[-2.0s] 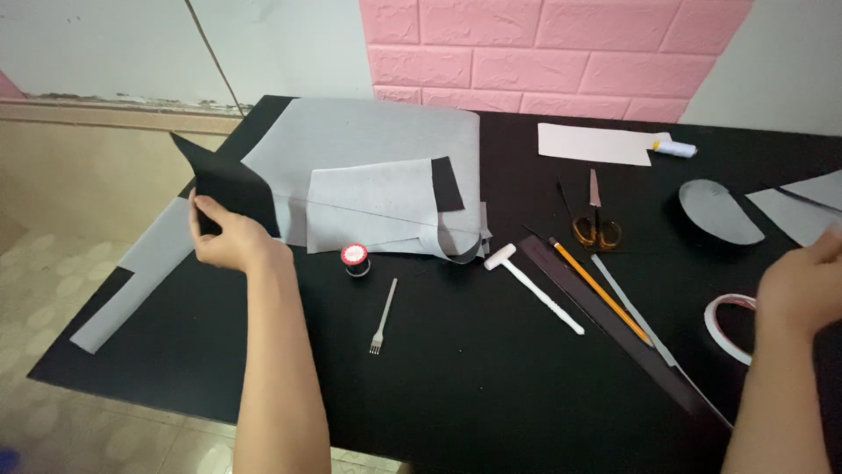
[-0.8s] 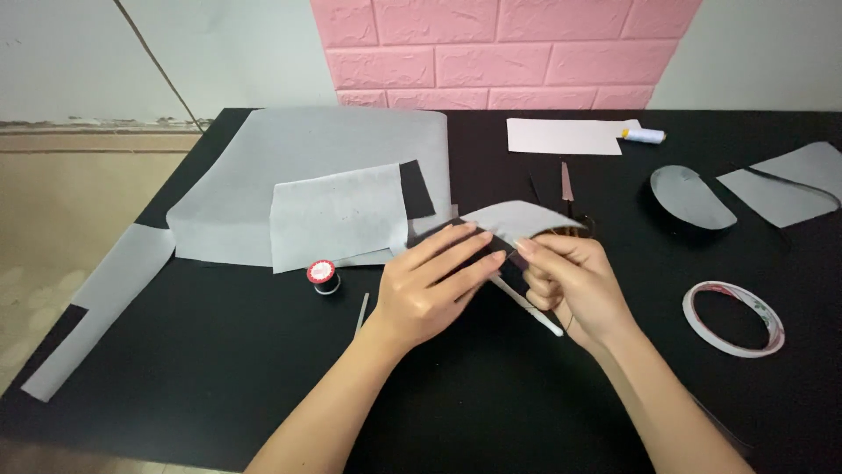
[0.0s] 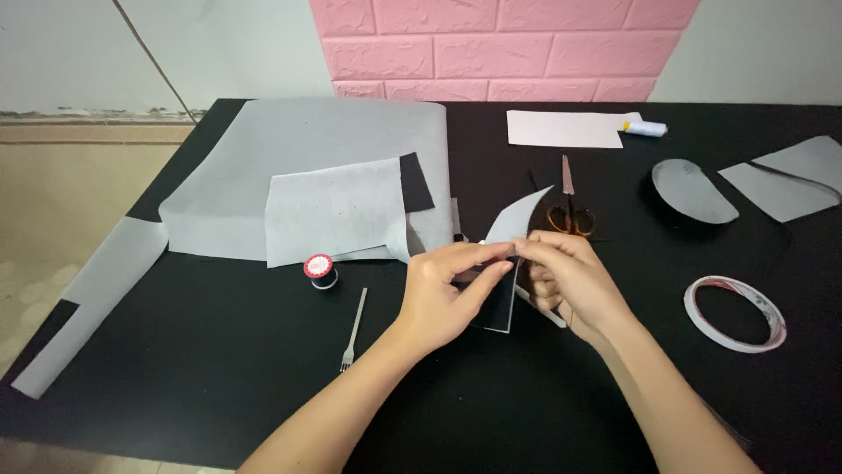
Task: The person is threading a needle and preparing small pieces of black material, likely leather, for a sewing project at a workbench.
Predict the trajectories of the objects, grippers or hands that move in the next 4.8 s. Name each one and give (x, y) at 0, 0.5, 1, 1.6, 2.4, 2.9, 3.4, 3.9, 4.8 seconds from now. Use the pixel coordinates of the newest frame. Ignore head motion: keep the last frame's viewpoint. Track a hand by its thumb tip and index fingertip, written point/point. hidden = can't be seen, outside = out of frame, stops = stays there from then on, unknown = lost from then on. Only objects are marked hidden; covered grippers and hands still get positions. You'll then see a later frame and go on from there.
black and grey leather piece: (504, 261) (499, 249) (499, 261) (504, 265) (443, 252) (301, 185) (439, 221) (541, 287) (681, 260)
black thread: hidden hidden (486, 239) (423, 232) (346, 232) (312, 232) hidden hidden (348, 234)
left hand: (508, 266)/(514, 241) (500, 269)/(507, 262) (465, 238)/(465, 236) (378, 191)/(382, 199) (431, 234)/(442, 206) (269, 195)/(260, 174) (422, 210)/(414, 202) (470, 238)/(467, 241) (176, 228)/(189, 237)
right hand: (514, 241)/(532, 266) (508, 245)/(525, 272) (520, 239)/(531, 261) (530, 231)/(535, 240) (600, 197)/(591, 179) (796, 344)/(800, 252) (649, 181)/(634, 186) (609, 214)/(592, 214) outside

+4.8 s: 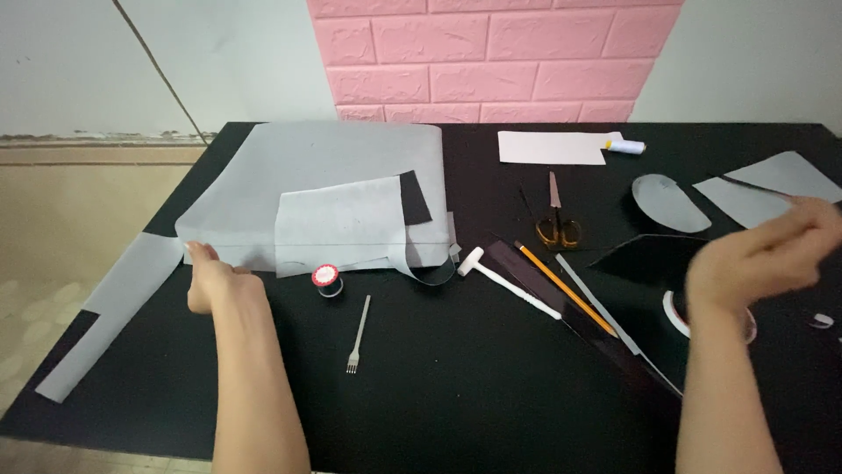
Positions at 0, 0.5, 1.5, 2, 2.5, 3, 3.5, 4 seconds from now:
black and grey leather piece: (651, 263) (666, 243) (542, 290) (600, 311) stops
black thread: (355, 244) (230, 250) (350, 265) (351, 265) (353, 265) (361, 266) (363, 268) (413, 257)
left hand: (196, 241)/(206, 250) (197, 232)/(196, 236) (464, 271)/(459, 265) (476, 251)/(473, 246) (507, 271)/(509, 263) (444, 237)/(454, 245) (498, 279)/(502, 264) (423, 205)/(428, 199)
right hand: (805, 215)/(787, 205) (800, 213)/(797, 201) (538, 232)/(524, 227) (518, 253)/(511, 242) (509, 251)/(504, 231) (498, 267)/(528, 244) (480, 299)/(492, 254) (497, 277)/(498, 237)

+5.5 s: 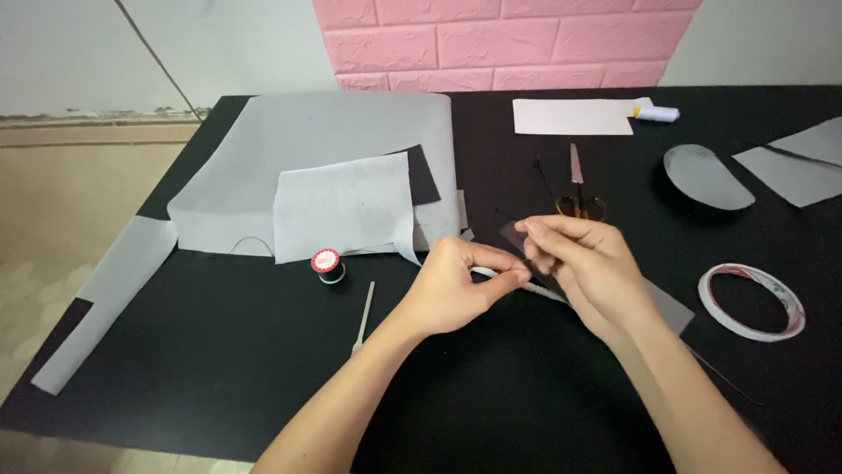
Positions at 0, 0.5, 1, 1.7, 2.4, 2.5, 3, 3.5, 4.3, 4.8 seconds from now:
left hand: (522, 277)/(536, 269) (496, 228)/(503, 217) (520, 249)/(522, 228) (508, 247)/(516, 233) (507, 246)/(516, 230) (508, 247)/(516, 231) (509, 248)/(519, 235) (511, 248)/(523, 237) (506, 241)/(518, 250) (508, 239)/(519, 254)
right hand: (531, 229)/(516, 225) (535, 236)/(523, 251) (528, 247)/(518, 257) (532, 252)/(517, 256) (532, 250)/(517, 252) (532, 249)/(516, 254) (533, 250)/(522, 255) (533, 251)/(524, 263) (524, 253)/(522, 232) (526, 242)/(521, 234)

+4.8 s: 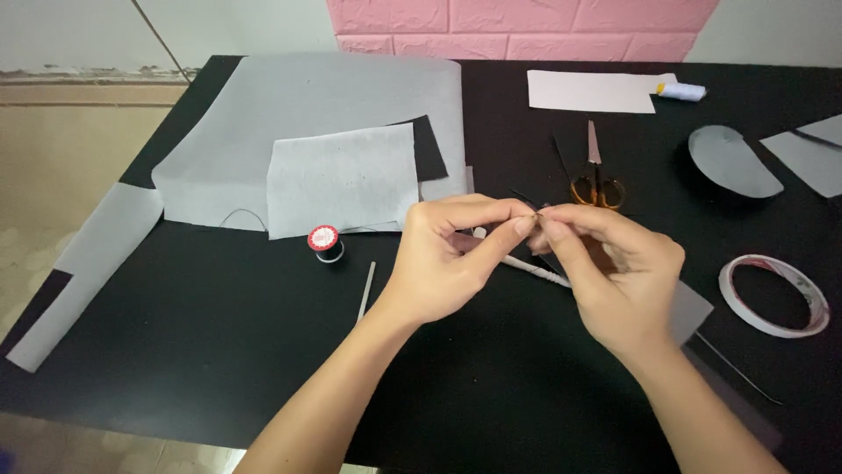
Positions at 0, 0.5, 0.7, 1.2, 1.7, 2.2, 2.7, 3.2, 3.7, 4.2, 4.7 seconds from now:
left hand: (530, 221)/(541, 238) (528, 220)/(542, 218) (529, 220)/(541, 215) (531, 225)/(539, 218) (539, 223)/(542, 212) (535, 221)/(539, 212) (528, 214)/(533, 204) (533, 216)/(542, 211) (526, 215)/(539, 215) (522, 217)/(531, 202) (529, 224)/(531, 167)

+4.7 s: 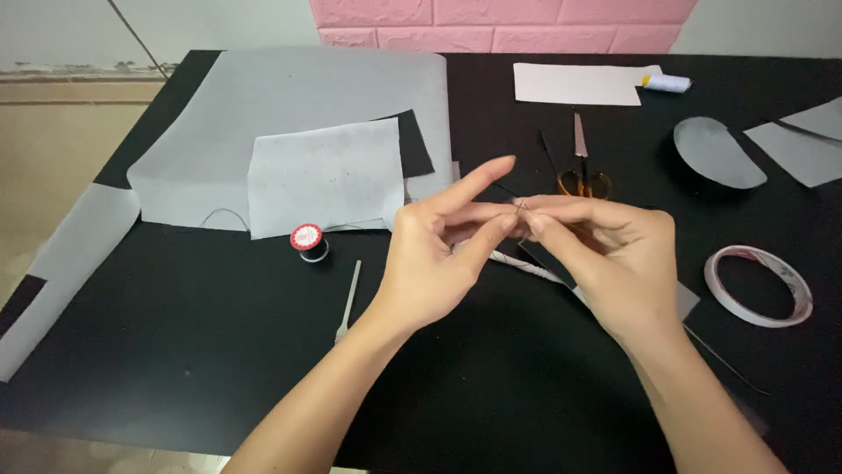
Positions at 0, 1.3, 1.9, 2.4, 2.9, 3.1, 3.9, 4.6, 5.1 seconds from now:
left hand: (512, 221)/(513, 162) (508, 223)/(498, 141) stops

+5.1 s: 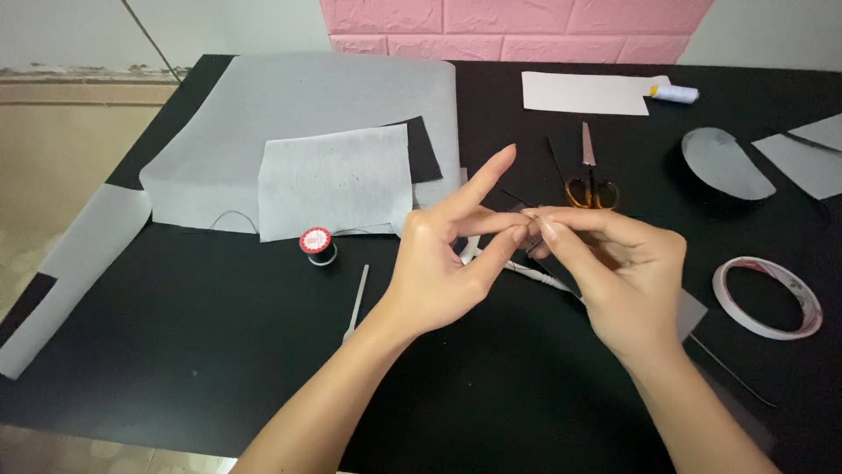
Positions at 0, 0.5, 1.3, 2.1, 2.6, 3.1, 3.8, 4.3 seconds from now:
sewing needle: (533, 220) (532, 219) (531, 218) (537, 241) (498, 206) (508, 193) (429, 137) (495, 183)
black thread: (364, 226) (364, 226) (365, 226) (543, 230) (551, 210) (518, 200) (455, 159) (465, 238)
small white mallet: (520, 269) (520, 269) (520, 269) (520, 269) (520, 269) (520, 269) (515, 256) (496, 260)
left hand: (522, 229)/(512, 147) (523, 227)/(510, 142) (518, 227)/(509, 145) (516, 248)/(530, 159) (483, 209)/(474, 135) (490, 200)/(480, 141) (417, 153)/(399, 108) (480, 188)/(467, 155)
right hand: (546, 226)/(537, 215) (544, 227)/(536, 213) (539, 230)/(532, 215) (590, 196)/(584, 196) (651, 164)/(659, 163) (508, 242)/(517, 182) (504, 259)/(500, 228) (461, 277)/(450, 256)

